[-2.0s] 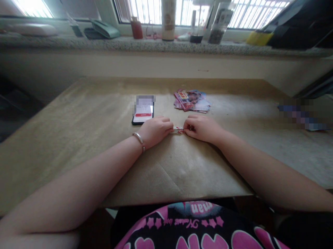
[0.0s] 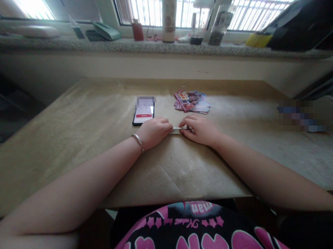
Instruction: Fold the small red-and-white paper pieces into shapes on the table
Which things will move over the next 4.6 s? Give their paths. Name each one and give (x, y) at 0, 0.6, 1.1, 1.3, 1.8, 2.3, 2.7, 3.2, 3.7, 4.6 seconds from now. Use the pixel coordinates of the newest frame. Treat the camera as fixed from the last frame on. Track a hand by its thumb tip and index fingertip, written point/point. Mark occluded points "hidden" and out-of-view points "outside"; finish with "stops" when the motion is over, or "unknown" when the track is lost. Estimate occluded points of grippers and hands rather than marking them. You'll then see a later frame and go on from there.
left hand: (171, 129)/(168, 133) (171, 127)/(173, 129) (175, 131)/(177, 130) (173, 131)/(176, 129) (171, 130)/(176, 130) (174, 131)/(175, 132) (172, 133)/(176, 131) (174, 134)/(176, 132) (175, 136)/(179, 137) (173, 135)/(178, 132)
right hand: (183, 131)/(181, 129) (183, 124)/(182, 122) (183, 124)/(182, 126) (183, 126)/(182, 128) (180, 129)/(181, 128) (181, 132)/(181, 131) (181, 131)/(183, 132) (184, 132)/(184, 133) (182, 128)/(181, 129) (184, 131)/(180, 131)

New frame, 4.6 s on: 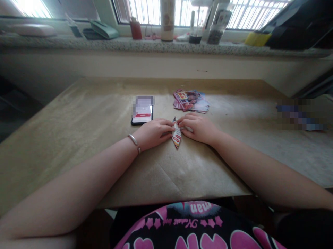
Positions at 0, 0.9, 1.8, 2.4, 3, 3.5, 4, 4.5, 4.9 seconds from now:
left hand: (172, 135)/(177, 132) (173, 135)/(175, 133) (172, 132)/(169, 132) (175, 131)/(171, 130) (174, 132)/(170, 131) (172, 133)/(171, 132) (174, 132)/(170, 131) (173, 129)/(170, 130) (171, 131)/(171, 129)

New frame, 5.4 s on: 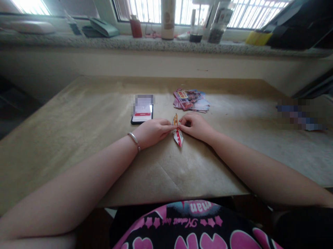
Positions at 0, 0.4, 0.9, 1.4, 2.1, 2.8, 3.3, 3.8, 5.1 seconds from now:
right hand: (179, 126)/(183, 128) (179, 126)/(182, 126) (179, 127)/(180, 128) (181, 128)/(180, 128) (186, 132)/(179, 134) (186, 132)/(180, 133) (184, 132)/(177, 132) (183, 132)/(179, 134) (178, 136)/(178, 134)

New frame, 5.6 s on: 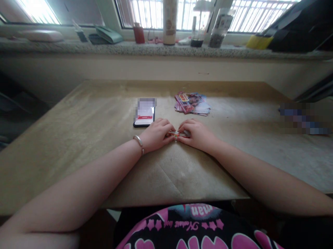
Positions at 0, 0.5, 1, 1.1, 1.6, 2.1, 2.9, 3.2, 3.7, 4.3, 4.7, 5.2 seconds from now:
small red-and-white folded paper: (176, 136) (177, 136) (178, 137) (178, 137) (180, 137) (180, 136) (180, 132) (179, 130) (180, 129) (178, 136) stops
left hand: (175, 138)/(174, 134) (176, 138)/(176, 134) (175, 140)/(176, 135) (175, 140)/(177, 135) (177, 139)/(180, 132) (177, 139)/(180, 131) (174, 133)/(179, 129) (173, 132)/(177, 130) (174, 129)/(177, 128) (171, 133)/(175, 133) (172, 136)/(174, 136) (172, 138)/(174, 137)
right hand: (177, 139)/(179, 135) (178, 139)/(180, 136) (180, 141)/(180, 135) (179, 141)/(180, 135) (184, 141)/(182, 140) (183, 134)/(184, 133) (184, 132)/(183, 130) (182, 130)/(182, 122) (180, 133)/(180, 130) (181, 134)/(179, 134) (182, 138)/(179, 137) (180, 136)/(181, 137)

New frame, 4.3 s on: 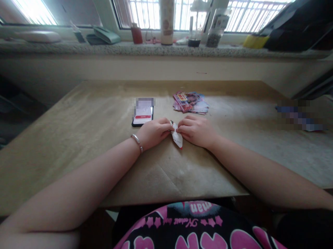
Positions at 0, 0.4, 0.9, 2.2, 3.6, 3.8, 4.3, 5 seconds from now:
small red-and-white folded paper: (176, 134) (176, 136) (177, 133) (176, 132) (176, 128) stops
left hand: (170, 131)/(174, 131) (170, 134)/(172, 135) (171, 137)/(172, 135) (175, 139)/(171, 135) (171, 132)/(169, 134) (171, 134)/(172, 134) (174, 132)/(172, 136) (172, 131)/(169, 134)

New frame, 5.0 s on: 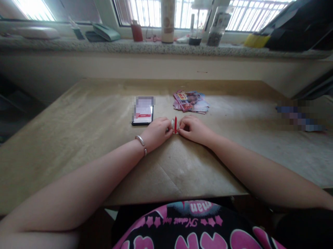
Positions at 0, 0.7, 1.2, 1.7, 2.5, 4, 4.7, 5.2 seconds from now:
left hand: (172, 130)/(169, 133) (172, 129)/(170, 132) (173, 131)/(173, 132) (173, 136)/(172, 136) (173, 132)/(169, 134) (170, 134)/(178, 133) stops
right hand: (179, 130)/(182, 132) (179, 130)/(181, 131) (180, 131)/(179, 133) (179, 133)/(179, 135) (179, 131)/(182, 132) (179, 129)/(178, 123) (179, 129)/(178, 128) (182, 131)/(181, 132)

